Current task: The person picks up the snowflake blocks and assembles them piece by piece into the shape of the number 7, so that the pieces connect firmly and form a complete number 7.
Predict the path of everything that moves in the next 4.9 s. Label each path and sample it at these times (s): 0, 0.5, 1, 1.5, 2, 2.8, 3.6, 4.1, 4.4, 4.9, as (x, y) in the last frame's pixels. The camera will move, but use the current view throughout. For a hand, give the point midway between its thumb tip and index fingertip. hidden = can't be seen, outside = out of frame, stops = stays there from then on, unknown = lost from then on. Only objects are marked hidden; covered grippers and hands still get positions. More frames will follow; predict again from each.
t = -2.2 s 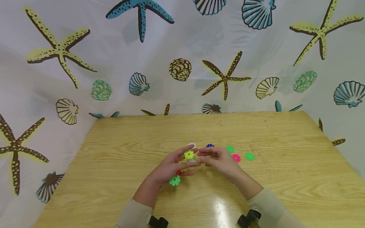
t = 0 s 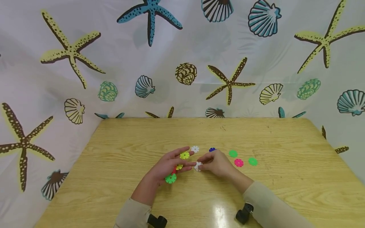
chain of green, red and yellow snowflake blocks: (179, 167) (180, 168) (180, 169) (181, 169) (182, 170) (184, 171) (187, 173) (180, 168) (179, 167) (168, 163)
white snowflake block: (198, 166) (199, 164) (200, 160) (198, 162) (196, 163) (196, 161) (197, 160) (190, 156) (188, 155) (176, 151)
left hand: (179, 149) (180, 150) (180, 150) (181, 151) (184, 152) (185, 152) (189, 155) (181, 150) (180, 150) (170, 146)
right hand: (187, 159) (189, 157) (191, 154) (188, 156) (187, 158) (186, 157) (186, 156) (184, 155) (183, 155) (178, 155)

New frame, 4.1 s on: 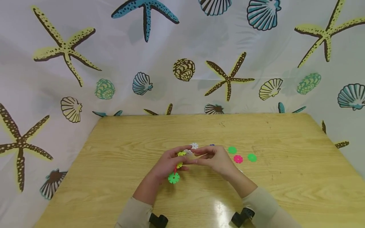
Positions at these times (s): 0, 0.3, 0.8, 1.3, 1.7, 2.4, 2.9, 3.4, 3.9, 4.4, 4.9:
chain of green, red and yellow snowflake blocks: (179, 165) (178, 164) (167, 160) (167, 160) (167, 160) (167, 160) (167, 160) (167, 160) (169, 161) (171, 162) (174, 164)
white snowflake block: (189, 153) (187, 153) (175, 149) (174, 148) (175, 149) (175, 149) (175, 149) (175, 149) (178, 151) (179, 150) (183, 150)
light blue snowflake block: hidden hidden (179, 160) (179, 160) (179, 161) (183, 158) (184, 156) (186, 156) (187, 153) (187, 153) (190, 152)
left hand: (180, 148) (179, 147) (169, 143) (167, 143) (167, 144) (167, 143) (167, 143) (168, 144) (170, 145) (172, 145) (175, 146)
right hand: (183, 152) (182, 152) (178, 152) (169, 152) (169, 152) (172, 152) (175, 150) (177, 149) (179, 147) (178, 148) (182, 147)

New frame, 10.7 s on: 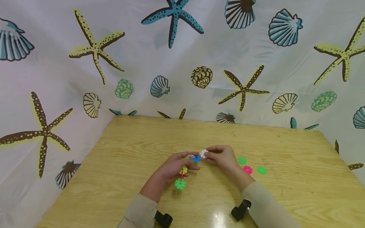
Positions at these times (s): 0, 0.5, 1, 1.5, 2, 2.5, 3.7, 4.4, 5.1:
right hand: (194, 148) (195, 149) (195, 151) (194, 152) (195, 154) (195, 155) (197, 153) (195, 155) (201, 150)

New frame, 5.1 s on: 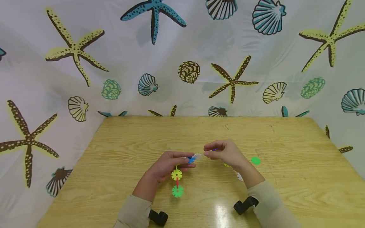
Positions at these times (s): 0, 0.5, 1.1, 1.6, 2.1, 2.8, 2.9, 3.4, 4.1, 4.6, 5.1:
yellow snowflake block: (226, 165) (226, 165) (228, 162) (229, 162) (226, 161) (220, 157) (218, 157) (213, 156) (206, 157) (204, 158) (203, 158)
right hand: (193, 146) (208, 144) (213, 155) (213, 157) (212, 153) (208, 151) (207, 151) (203, 151) (196, 151) (195, 152) (193, 152)

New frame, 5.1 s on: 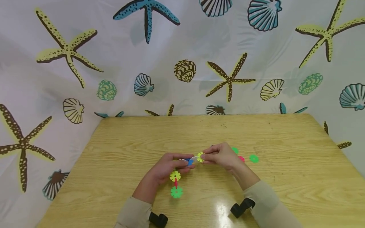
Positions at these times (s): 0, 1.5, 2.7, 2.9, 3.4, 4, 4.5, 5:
white snowflake block: (194, 158) (193, 161) stops
yellow snowflake block: (201, 157) (199, 159) (197, 161) stops
right hand: (191, 151) (189, 151) (197, 142) (199, 142) (201, 141) (200, 144) stops

